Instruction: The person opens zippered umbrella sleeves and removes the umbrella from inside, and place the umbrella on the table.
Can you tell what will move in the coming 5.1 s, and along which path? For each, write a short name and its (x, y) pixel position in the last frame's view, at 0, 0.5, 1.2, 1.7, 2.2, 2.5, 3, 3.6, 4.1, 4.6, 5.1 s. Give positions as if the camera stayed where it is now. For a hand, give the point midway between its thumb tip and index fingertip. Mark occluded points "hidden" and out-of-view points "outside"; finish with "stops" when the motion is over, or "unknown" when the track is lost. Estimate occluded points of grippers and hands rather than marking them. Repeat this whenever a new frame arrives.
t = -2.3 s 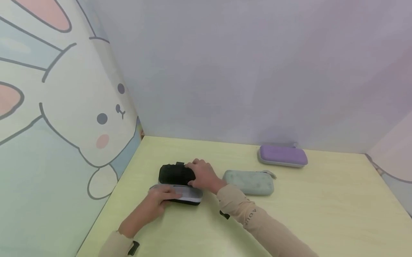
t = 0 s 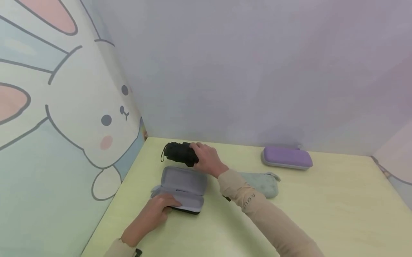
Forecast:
black folded umbrella: (182, 153) (186, 154) (186, 154) (188, 154) stops
left hand: (172, 210) (172, 210) (171, 208) (172, 208) (192, 196) (201, 192) (213, 186) (227, 183) (237, 187) stops
right hand: (192, 156) (194, 157) (194, 156) (200, 153) (214, 150) (222, 150) (237, 152) (259, 160) (272, 170) (279, 178) (276, 176)

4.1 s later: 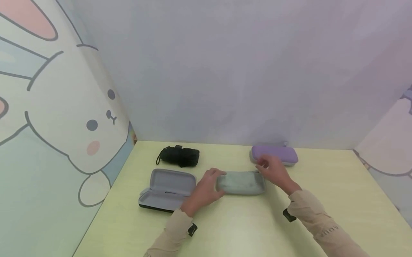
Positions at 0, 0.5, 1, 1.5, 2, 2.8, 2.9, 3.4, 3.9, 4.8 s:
right hand: (259, 167) (267, 175) (264, 173) (261, 173) (261, 174) (263, 174) (264, 175) (269, 177) (271, 180) (272, 184)

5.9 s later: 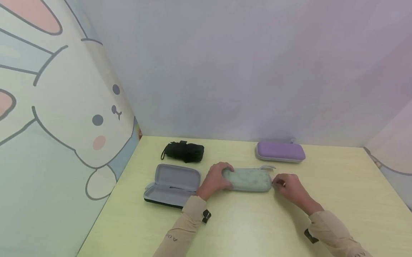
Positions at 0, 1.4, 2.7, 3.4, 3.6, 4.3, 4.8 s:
left hand: (234, 181) (234, 183) (233, 187) (232, 190) stops
right hand: (278, 186) (276, 192) (275, 194) (273, 195) (273, 194) (270, 194) (269, 194)

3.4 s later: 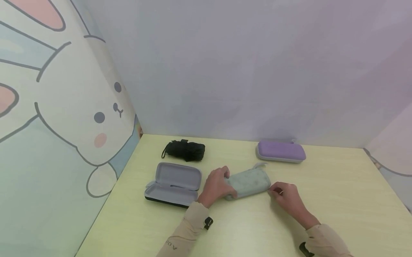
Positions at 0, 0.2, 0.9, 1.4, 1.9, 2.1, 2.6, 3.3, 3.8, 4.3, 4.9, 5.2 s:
left hand: (233, 189) (233, 190) (234, 192) (235, 192) (236, 195) (237, 195) (238, 196) (240, 200) (242, 202) (245, 203) stops
right hand: (273, 194) (273, 194) (270, 193) (269, 194) (267, 194) (266, 194) (265, 194) stops

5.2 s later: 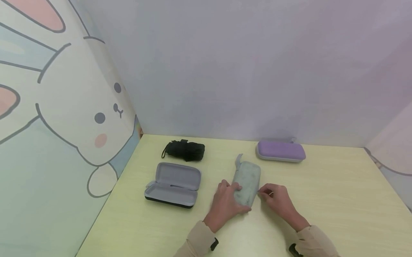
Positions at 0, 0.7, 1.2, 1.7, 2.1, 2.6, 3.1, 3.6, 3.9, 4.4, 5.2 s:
left hand: (247, 201) (248, 201) (249, 202) (251, 201) (252, 201) (254, 202) (249, 197) (242, 176) (246, 177) (243, 177) (235, 177)
right hand: (262, 196) (262, 198) (262, 199) (262, 201) (263, 203) (265, 207) (265, 207) (264, 207) (264, 207) (264, 207) (268, 203)

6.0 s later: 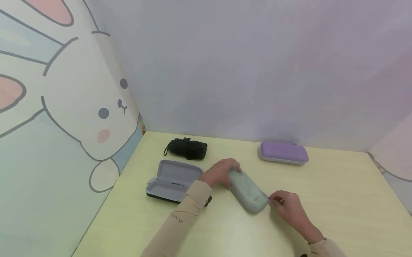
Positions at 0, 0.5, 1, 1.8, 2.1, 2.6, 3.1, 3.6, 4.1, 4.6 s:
right hand: (273, 203) (278, 204) (278, 205) (279, 204) (279, 206) (276, 208) (269, 209) (259, 207) (248, 205) (237, 201)

